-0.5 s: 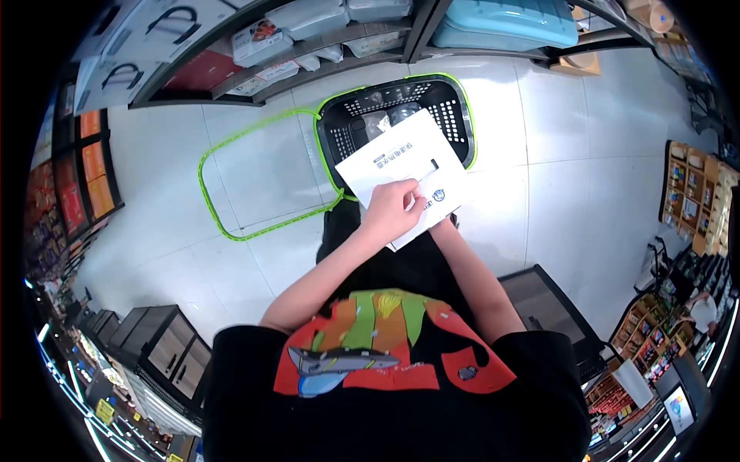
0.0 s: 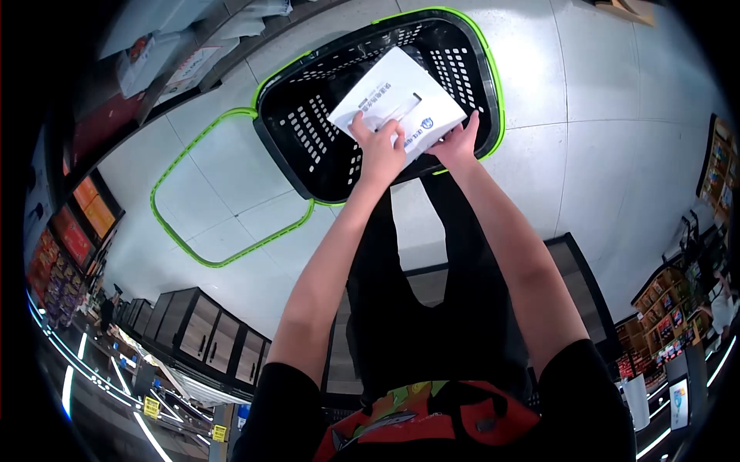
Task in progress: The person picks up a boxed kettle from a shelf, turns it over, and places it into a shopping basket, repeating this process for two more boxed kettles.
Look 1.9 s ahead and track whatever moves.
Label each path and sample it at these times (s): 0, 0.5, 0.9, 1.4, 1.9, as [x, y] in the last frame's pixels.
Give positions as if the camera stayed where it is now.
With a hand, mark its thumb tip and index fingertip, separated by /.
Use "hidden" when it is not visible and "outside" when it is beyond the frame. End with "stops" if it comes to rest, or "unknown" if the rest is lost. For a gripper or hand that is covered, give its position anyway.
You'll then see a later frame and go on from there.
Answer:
white boxed kettle: [397, 111] [410, 86] stops
black shopping basket with green handle: [372, 110] [372, 110] [372, 110] [359, 116] [254, 188]
left hand: [403, 137]/[401, 133] [415, 110]/[413, 98] [369, 134]/[367, 119] [205, 254]/[199, 263] [174, 272]/[176, 275]
right hand: [474, 109]/[442, 105] [436, 97]/[427, 98] [456, 118]/[450, 114] [485, 246]/[480, 233] [310, 300]/[312, 283]

